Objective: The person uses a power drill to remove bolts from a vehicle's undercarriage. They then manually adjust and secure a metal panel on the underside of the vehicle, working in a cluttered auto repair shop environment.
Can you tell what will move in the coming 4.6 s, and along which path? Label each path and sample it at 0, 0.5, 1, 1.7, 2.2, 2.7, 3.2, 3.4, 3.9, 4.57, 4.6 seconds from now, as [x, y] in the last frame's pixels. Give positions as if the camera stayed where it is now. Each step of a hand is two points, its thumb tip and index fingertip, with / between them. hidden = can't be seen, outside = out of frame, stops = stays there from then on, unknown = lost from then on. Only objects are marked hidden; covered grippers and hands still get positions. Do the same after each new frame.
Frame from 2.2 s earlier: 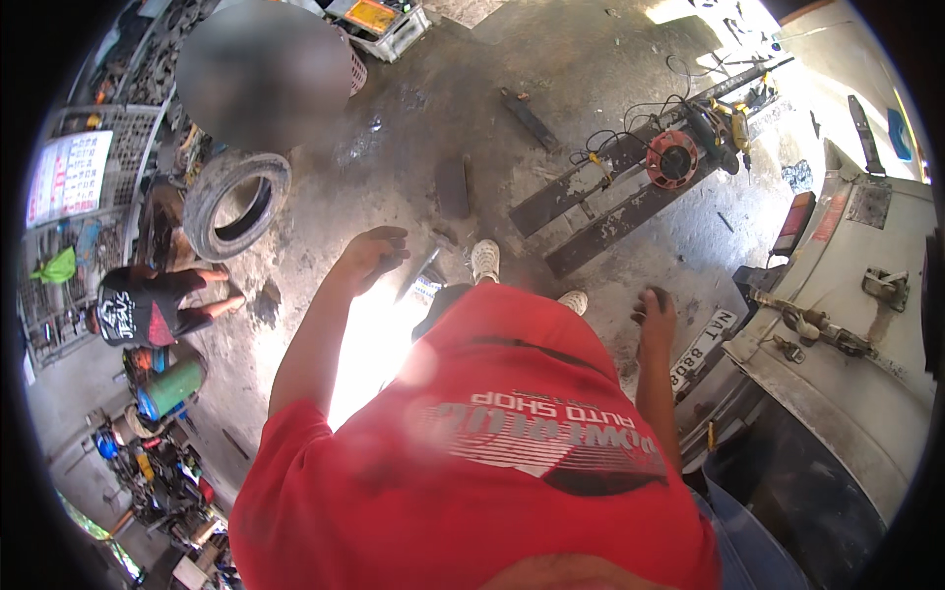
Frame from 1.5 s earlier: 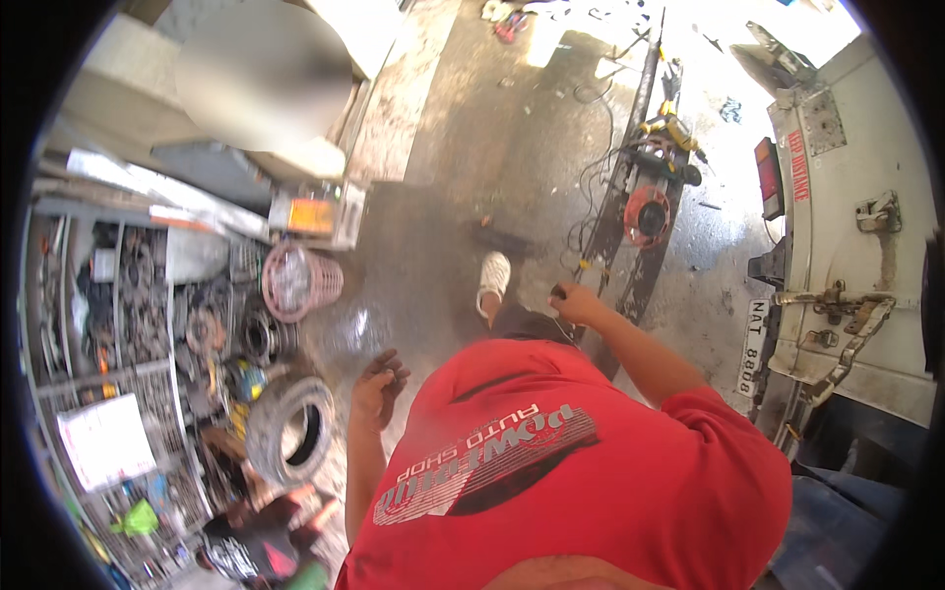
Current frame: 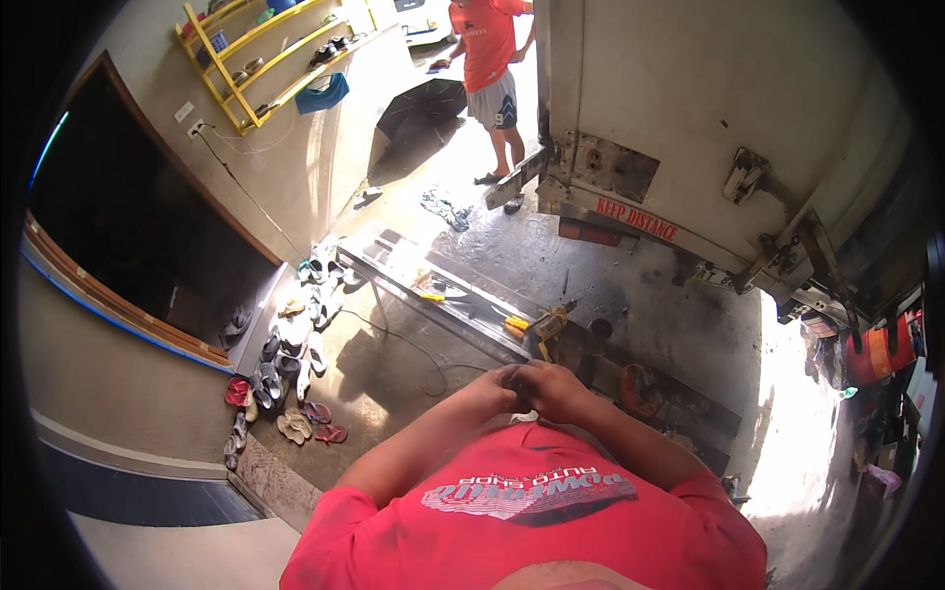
metal door hinge plate: [515, 180] [515, 180] [515, 180] [590, 173] [595, 172] [591, 174] [590, 176] [583, 177] stops
white truck door: [694, 125] [694, 125] [694, 125] [694, 125] [694, 125] [694, 125] [694, 125] [665, 170] [672, 175] [676, 186] [676, 183]
left hand: [521, 401]/[538, 372] [514, 310]/[522, 297] [486, 247]/[499, 245] [606, 192]/[616, 191] [613, 186]/[620, 188] [605, 192]/[612, 192] [604, 195]/[607, 193] [599, 196]/[600, 191] [600, 204]/[600, 197] [598, 215]/[597, 209] [599, 214]/[598, 208]
right hand: [525, 393]/[515, 377] [516, 308]/[517, 298] [526, 295]/[521, 290] [563, 309]/[559, 303] [567, 311]/[564, 307] [705, 252]/[701, 255] [794, 256]/[797, 258] [792, 237]/[798, 256] [799, 231]/[799, 254] [790, 238]/[803, 238] [791, 238]/[804, 237]

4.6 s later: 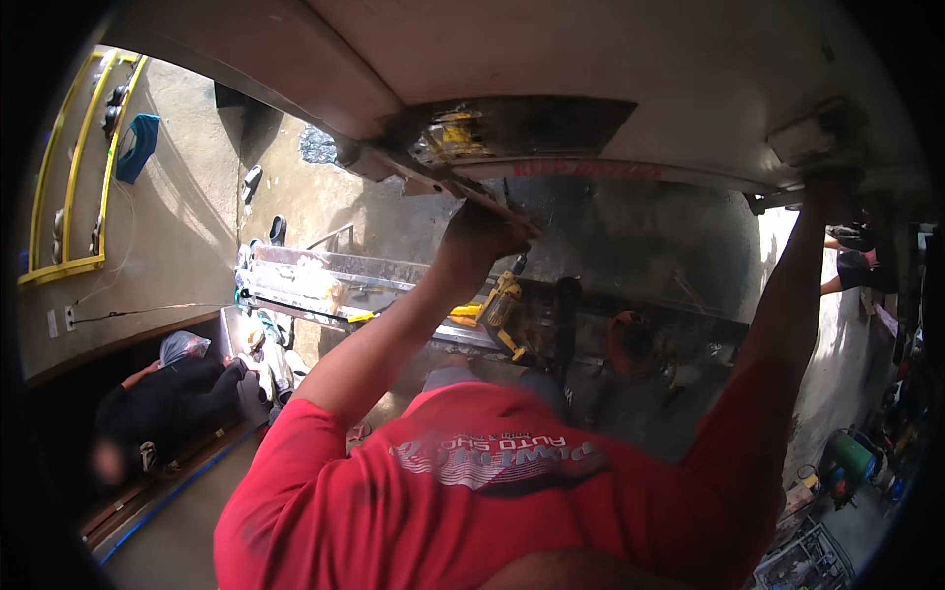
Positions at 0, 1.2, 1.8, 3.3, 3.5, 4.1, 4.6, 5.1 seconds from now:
white truck door: [635, 59] [753, 39] outside outside outside outside outside [755, 7]
metal door latch handle: hidden hidden [892, 256] [900, 309] [900, 309] [849, 317] [910, 303] [854, 198]
left hand: [518, 236]/[513, 210] [866, 215]/[900, 206] [847, 111]/[861, 103] [858, 131]/[864, 119] [844, 110]/[847, 101] [741, 180]/[752, 181] stops
right hand: [824, 149]/[845, 157] [846, 155]/[857, 177] [897, 374]/[900, 360] unknown

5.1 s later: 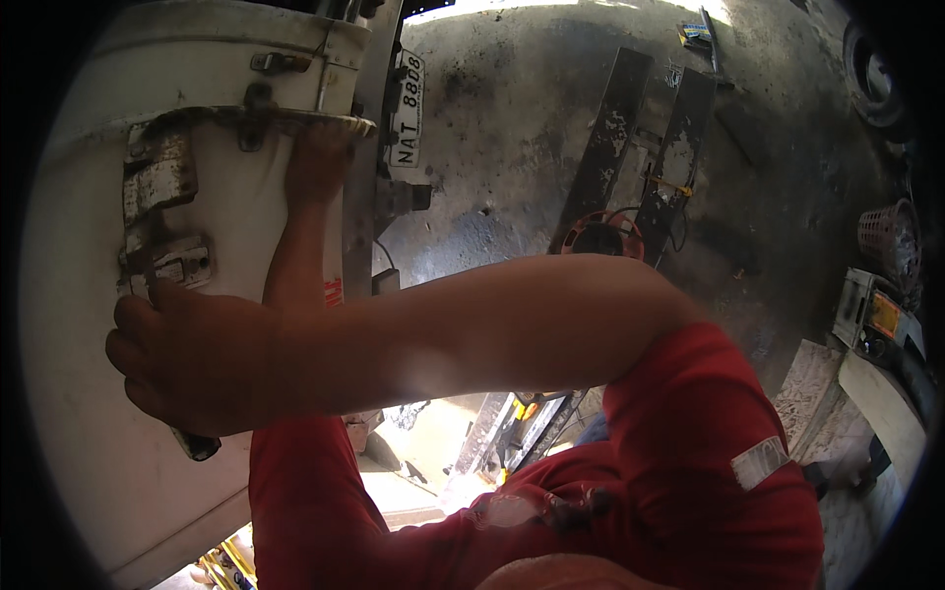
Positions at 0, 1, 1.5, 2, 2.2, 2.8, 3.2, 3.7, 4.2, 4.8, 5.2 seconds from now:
white truck door: [162, 295] [215, 342] stops
metal door latch handle: [160, 280] [173, 292] [127, 267] [118, 294] [122, 300] [103, 268] [105, 280] [114, 282] [149, 301] [153, 352] [149, 354]
left hand: [346, 149]/[342, 135] [423, 240]/[402, 226] [492, 412]/[479, 399] [474, 436]/[460, 425] [471, 443]/[458, 432] [444, 445]/[434, 436] [314, 371]/[275, 347] [162, 237]/[137, 249] [160, 240]/[160, 233] [440, 418]/[412, 395] [395, 470]/[388, 462]
right hand: [187, 406]/[167, 364] [195, 362]/[169, 349] [101, 308]/[84, 308] [122, 320]/[106, 318] [129, 322]/[109, 326] [123, 288]/[92, 277] [115, 301]/[88, 289] [114, 309]/[91, 295] [146, 302]/[123, 291] [175, 346]/[143, 326] [295, 416]/[296, 393]

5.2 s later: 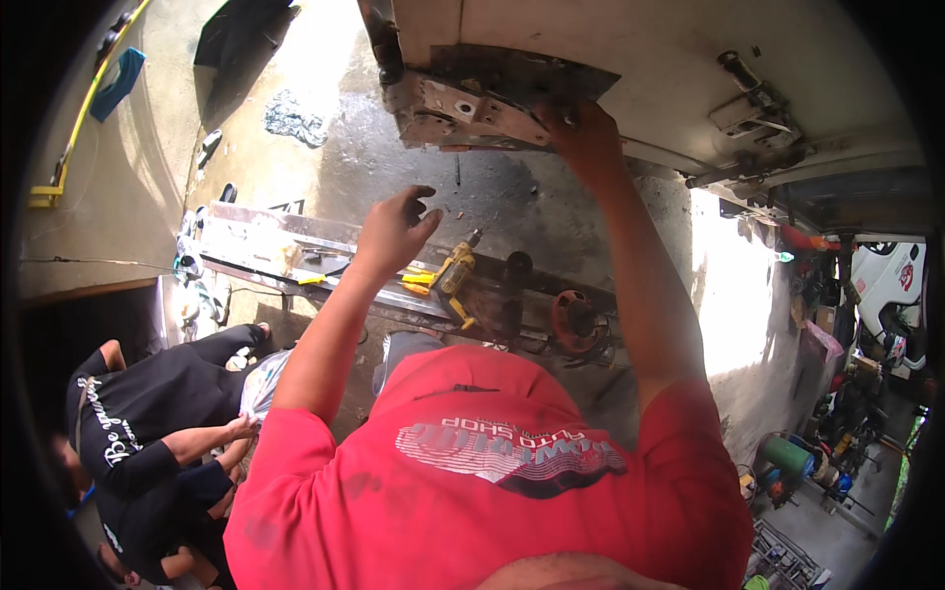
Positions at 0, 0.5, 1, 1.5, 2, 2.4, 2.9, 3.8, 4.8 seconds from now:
metal door hinge plate: [480, 114] [469, 111] [472, 112] [485, 113] [497, 97] [505, 99] [505, 98] [500, 114] [479, 145]
left hand: [440, 216]/[428, 195] [476, 194]/[469, 174] [479, 170]/[472, 147] [484, 132]/[476, 107] [481, 116]/[472, 95] [487, 108]/[468, 79] [482, 92]/[465, 62] [479, 87]/[452, 52] [492, 96]/[471, 86]
right hand: [541, 108]/[554, 107] [494, 81]/[512, 76] [499, 79]/[516, 81] [527, 126]/[543, 109] [528, 101]/[544, 81] [529, 104]/[547, 90] [533, 99]/[555, 84] [532, 88]/[570, 78] [495, 186]/[520, 183]

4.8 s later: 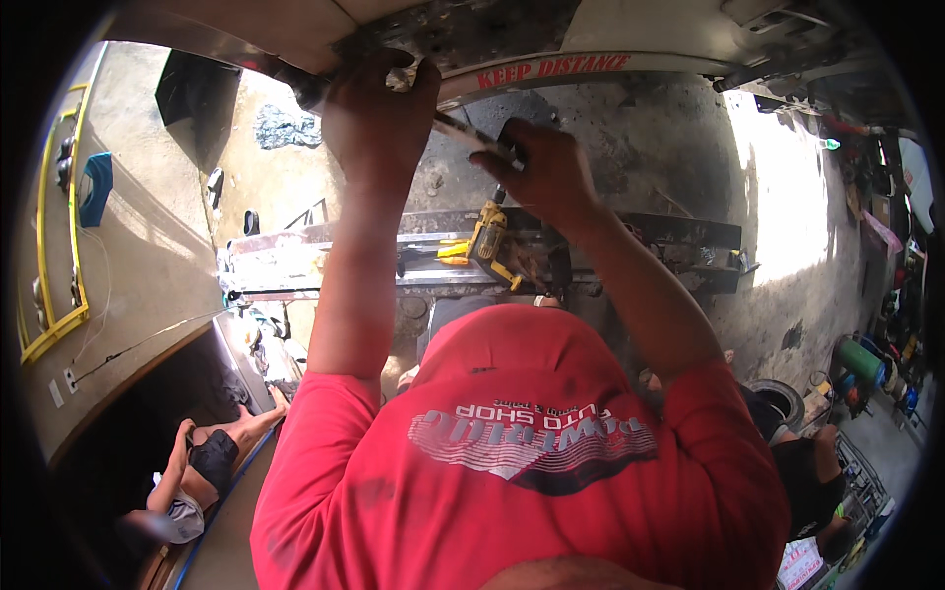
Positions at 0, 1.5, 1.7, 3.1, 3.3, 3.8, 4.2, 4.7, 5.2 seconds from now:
metal door hinge plate: [443, 121] [354, 115] [368, 107] [408, 136] [408, 136] [398, 140] [401, 151] [378, 157] [276, 213]
left hand: [431, 65]/[403, 62] [394, 31]/[386, 20] [394, 40]/[388, 28] [398, 23]/[417, 20] [397, 24]/[412, 24] [385, 24]/[395, 25] [419, 43]/[420, 39] [420, 186]/[402, 164] [429, 76]/[418, 58]
right hand: [476, 163]/[506, 147] [630, 307]/[636, 286] [630, 311]/[637, 293] [636, 308]/[644, 293] [634, 309]/[642, 297] [635, 313]/[640, 300] [648, 293]/[638, 283] [551, 150]/[542, 136] [455, 57]/[460, 41]

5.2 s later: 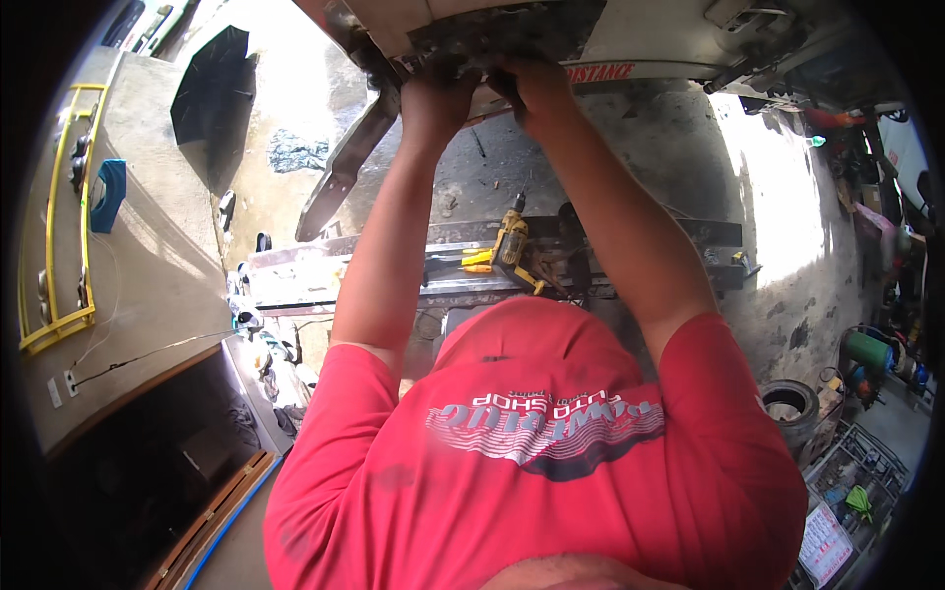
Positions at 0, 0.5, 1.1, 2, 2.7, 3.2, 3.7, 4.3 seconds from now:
left hand: [476, 72]/[463, 59] [484, 53]/[475, 46] [482, 46]/[478, 36] [478, 51]/[478, 35] [463, 50]/[468, 35] [467, 58]/[478, 40] stops

